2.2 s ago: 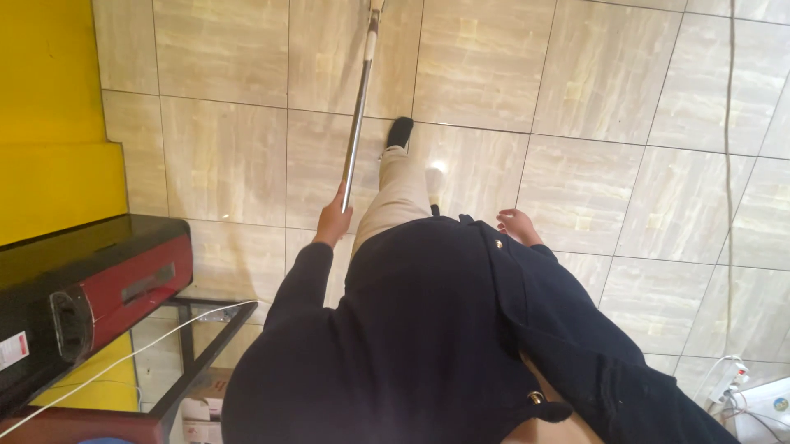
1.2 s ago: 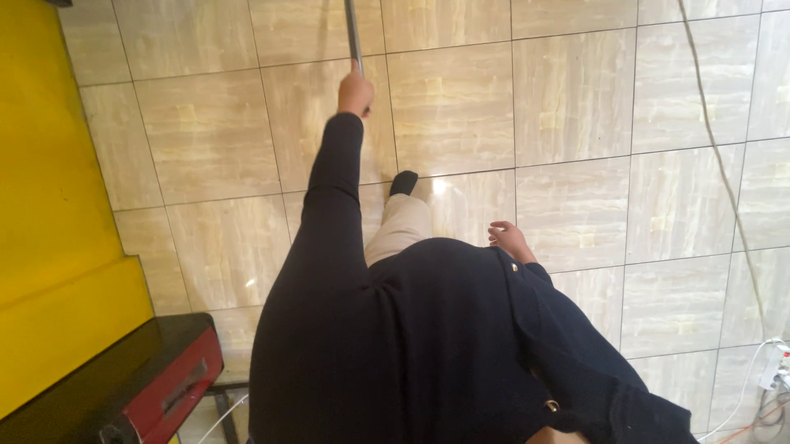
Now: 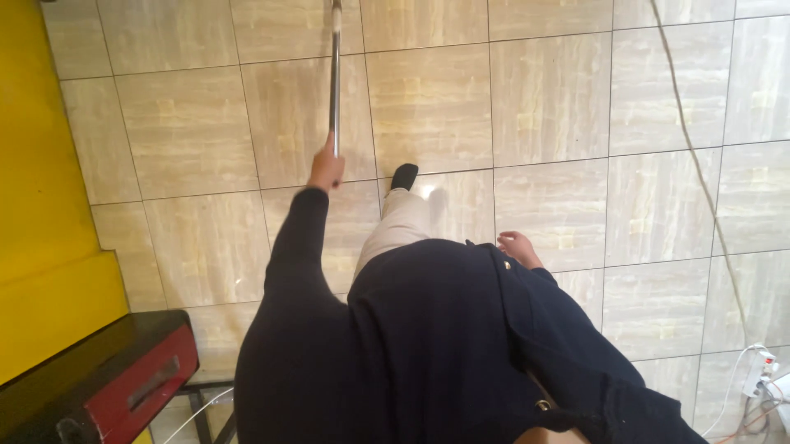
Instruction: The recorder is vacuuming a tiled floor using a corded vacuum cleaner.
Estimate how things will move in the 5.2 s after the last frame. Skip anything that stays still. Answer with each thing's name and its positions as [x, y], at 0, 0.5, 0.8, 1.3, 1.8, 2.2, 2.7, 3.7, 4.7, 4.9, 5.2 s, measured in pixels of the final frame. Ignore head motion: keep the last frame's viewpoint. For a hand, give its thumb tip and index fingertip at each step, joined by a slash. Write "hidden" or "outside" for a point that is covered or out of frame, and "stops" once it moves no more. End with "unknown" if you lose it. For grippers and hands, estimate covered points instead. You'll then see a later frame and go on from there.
sponge mop with metal handle: [336, 49] [362, 29] [349, 90] [339, 125] [344, 23] [352, 12] [329, 124] [334, 7] [437, 190] [441, 195] [423, 157]
left hand: [337, 158]/[331, 129] [372, 100]/[363, 74] [360, 205]/[349, 176] [345, 254]/[335, 227] [347, 125]/[342, 95] [360, 93]/[353, 67] [342, 249]/[331, 224] [340, 64]/[329, 38] [470, 291]/[439, 265] [460, 291]/[446, 270] [429, 241]/[408, 211]
right hand: [498, 238]/[500, 234] [500, 225]/[500, 221] [497, 226]/[497, 222] [496, 234]/[497, 230] [498, 215]/[498, 212] [491, 224]/[493, 220] [494, 233]/[495, 229] [492, 194]/[492, 190] [461, 269]/[448, 269] [456, 280]/[448, 272] [466, 307]/[465, 294]

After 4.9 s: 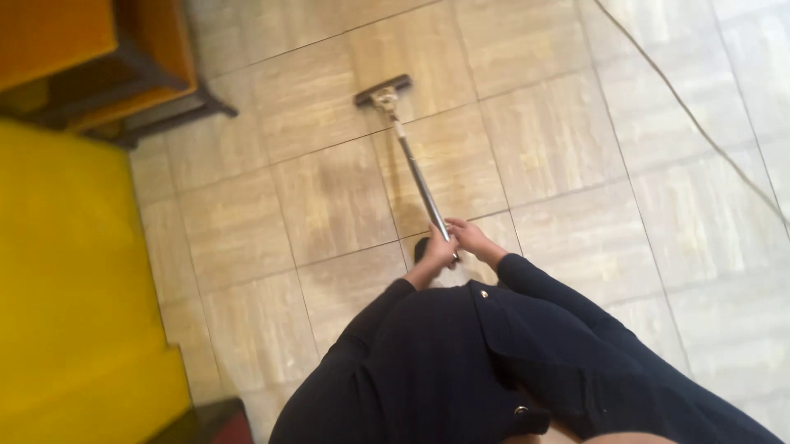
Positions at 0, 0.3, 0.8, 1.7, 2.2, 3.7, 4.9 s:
sponge mop with metal handle: [406, 148] [381, 122] [366, 119] [505, 169] [555, 145] [531, 37] [510, 88]
left hand: [455, 234]/[439, 222] [414, 199]/[389, 179] [391, 199]/[378, 178] [536, 265]/[540, 265] [475, 206]/[469, 192] [394, 217]/[389, 211] [446, 248]/[439, 244]
right hand: [449, 226]/[442, 225] [475, 259]/[474, 251] [489, 287]/[487, 283] [541, 281]/[537, 255] [589, 239]/[589, 213] [548, 79]/[549, 54] [556, 186]/[557, 158]

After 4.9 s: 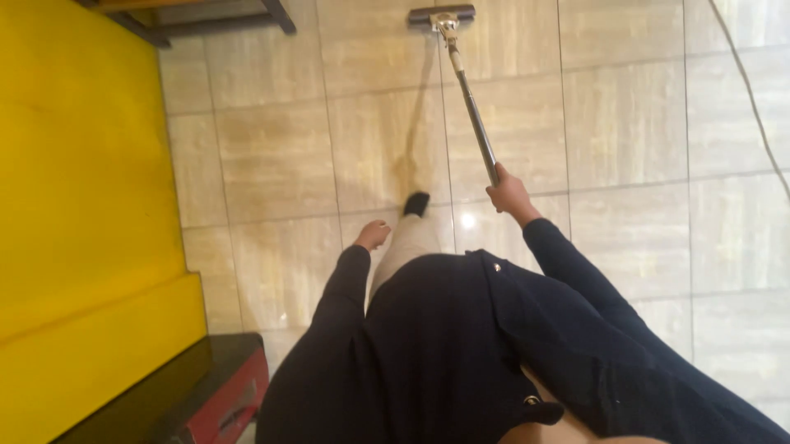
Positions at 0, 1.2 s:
sponge mop with metal handle: [464, 84] [382, 125]
left hand: [389, 228]/[386, 223] [378, 211]/[368, 191]
right hand: [491, 187]/[499, 161] [508, 275]/[506, 267]

